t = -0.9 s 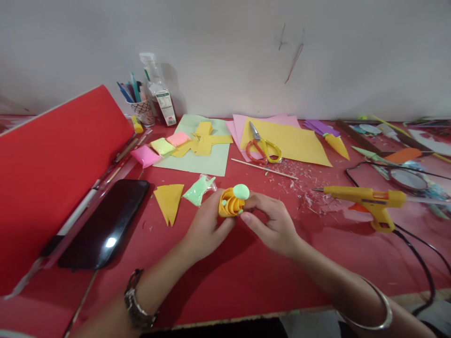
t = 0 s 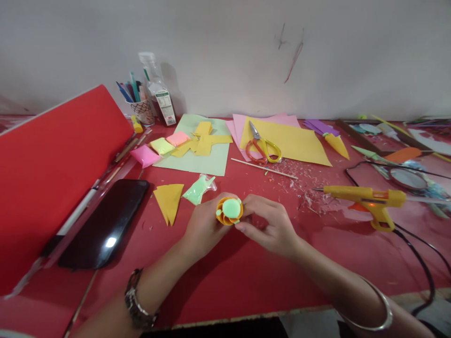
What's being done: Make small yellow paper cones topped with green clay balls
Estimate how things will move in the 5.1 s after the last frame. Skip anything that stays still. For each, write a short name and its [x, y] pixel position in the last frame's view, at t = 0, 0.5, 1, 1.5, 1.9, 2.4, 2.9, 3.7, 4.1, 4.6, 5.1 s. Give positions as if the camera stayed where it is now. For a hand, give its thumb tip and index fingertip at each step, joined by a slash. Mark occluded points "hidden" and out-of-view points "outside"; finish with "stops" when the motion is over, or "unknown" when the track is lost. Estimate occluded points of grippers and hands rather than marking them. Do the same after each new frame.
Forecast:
yellow paper cone with green clay ball: [230, 209] [227, 223] [228, 224] [235, 217] [239, 225] [246, 205] [226, 215] [257, 164] [266, 61] [301, 100] [364, 122]
left hand: [237, 215]/[239, 208] [232, 216]/[233, 213] [232, 219]/[229, 222] [234, 221]/[239, 220] [227, 215]/[240, 206] [235, 221]/[236, 195] [243, 225]/[242, 201] [216, 195]/[218, 169] [228, 207]/[234, 191] [236, 221]/[244, 210] [235, 225]/[246, 220]
right hand: [234, 223]/[242, 228] [230, 227]/[234, 212] [227, 231]/[225, 214] [232, 232]/[229, 211] [233, 228]/[225, 206] [238, 212]/[232, 196] [227, 221]/[225, 215] [243, 186]/[244, 184] [244, 100]/[244, 103] [290, 117]/[289, 118] [340, 127]/[340, 123]

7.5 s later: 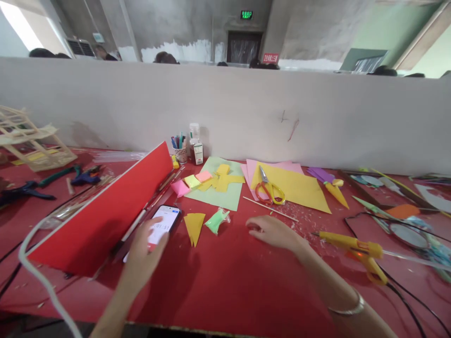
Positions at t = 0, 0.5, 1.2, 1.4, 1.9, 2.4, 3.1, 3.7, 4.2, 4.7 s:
red and yellow scissors: [267, 187] [264, 184] [265, 184] [266, 177] [240, 169] [229, 179] [233, 183] stops
small bag of green clay: [216, 221] [216, 221] [220, 218] [222, 217] [224, 219] [222, 215] [224, 215] stops
left hand: [162, 232]/[160, 221] [234, 230]/[239, 214] [223, 219]/[219, 205] [224, 223]/[220, 204] [225, 223]/[222, 212] [219, 219]/[221, 205] [224, 217]/[220, 203] [223, 219]/[219, 203] [224, 220]/[221, 205] [225, 220]/[223, 206]
right hand: [252, 231]/[247, 232] [266, 193]/[270, 191] [265, 190]/[269, 189] [264, 185]/[267, 185] [238, 179]/[240, 178] [230, 186]/[233, 184] [256, 190]/[258, 186] [258, 191]/[258, 187] [263, 192]/[263, 188] [257, 195]/[256, 189]

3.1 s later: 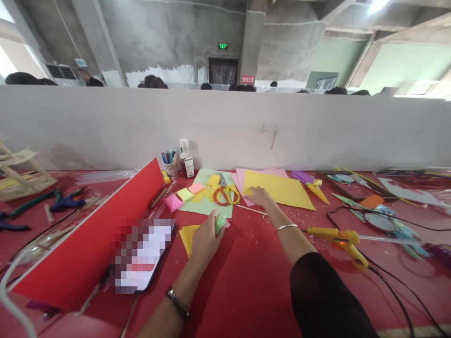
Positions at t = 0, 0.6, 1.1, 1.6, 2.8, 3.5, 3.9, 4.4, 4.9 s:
large yellow paper sheet: [279, 189] [279, 189] [279, 189] [279, 189] hidden [327, 175] [280, 212] [245, 275] [239, 278]
small bag of green clay: [220, 223] [220, 223] [221, 224] [221, 225] [223, 225] hidden hidden [226, 196] [226, 196]

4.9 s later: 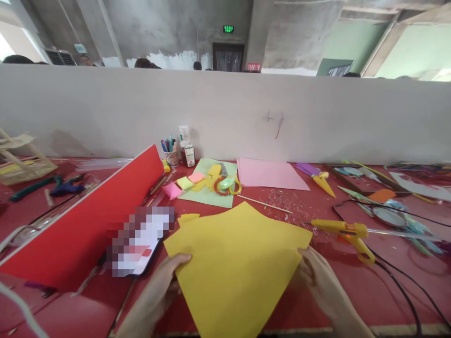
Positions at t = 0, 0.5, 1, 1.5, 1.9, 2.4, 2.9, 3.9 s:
large yellow paper sheet: [236, 268] [240, 265] [232, 265] [241, 220] [247, 218] [251, 217] [242, 253] [228, 262]
left hand: [194, 256]/[196, 255] [196, 260]/[197, 252] [214, 232]/[215, 230] [230, 217]/[229, 206] [236, 220]/[232, 211] [236, 213]/[238, 217] [235, 225]/[228, 237] [241, 210]/[220, 222]
right hand: [291, 248]/[299, 256] [286, 263]/[282, 262] [248, 316]/[231, 301] [269, 224]/[263, 195] [255, 218]/[253, 210] [256, 221]/[254, 214] [284, 187]/[276, 178] [249, 205]/[246, 205]

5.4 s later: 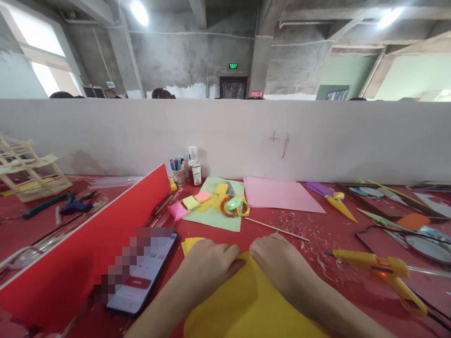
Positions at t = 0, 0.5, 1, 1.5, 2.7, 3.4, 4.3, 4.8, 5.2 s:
large yellow paper sheet: [247, 302] [248, 306] [250, 297] [254, 294] [251, 292] [244, 293] [312, 316] [255, 296] [247, 312]
left hand: [238, 260]/[227, 268] [233, 252]/[227, 266] [219, 253]/[221, 259] outside/[267, 313] outside outside/[221, 328] [187, 234]/[187, 246] [258, 255]/[236, 273] [243, 261]/[214, 279]
right hand: [254, 258]/[259, 271] [245, 258]/[248, 267] [245, 251]/[246, 260] [244, 249]/[246, 258] outside/[308, 329] [269, 330]/[263, 318] [314, 261]/[311, 272] [271, 256]/[270, 264] [303, 265]/[307, 280]

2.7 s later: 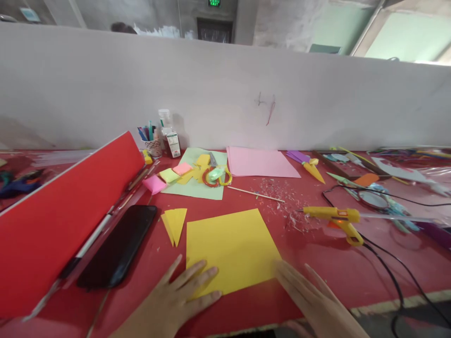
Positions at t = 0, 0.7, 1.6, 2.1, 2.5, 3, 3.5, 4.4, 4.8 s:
large yellow paper sheet: [231, 250] [225, 251] [284, 265] [232, 257] [224, 272] [217, 263] [209, 278] [214, 263] [234, 256]
left hand: outside/[224, 293] [194, 305]/[203, 282] [155, 208]/[159, 220] [236, 221]/[214, 239] [220, 228]/[190, 248] [195, 232]/[176, 248] [233, 224]/[225, 237] [194, 235]/[181, 246] [216, 229]/[198, 245]
right hand: [286, 314]/[278, 271] [246, 274]/[241, 267] [291, 220]/[286, 229] [249, 220]/[249, 227] [279, 224]/[282, 236] [284, 225]/[275, 221] [244, 229]/[254, 247] [258, 220]/[259, 230] [232, 226]/[231, 235]

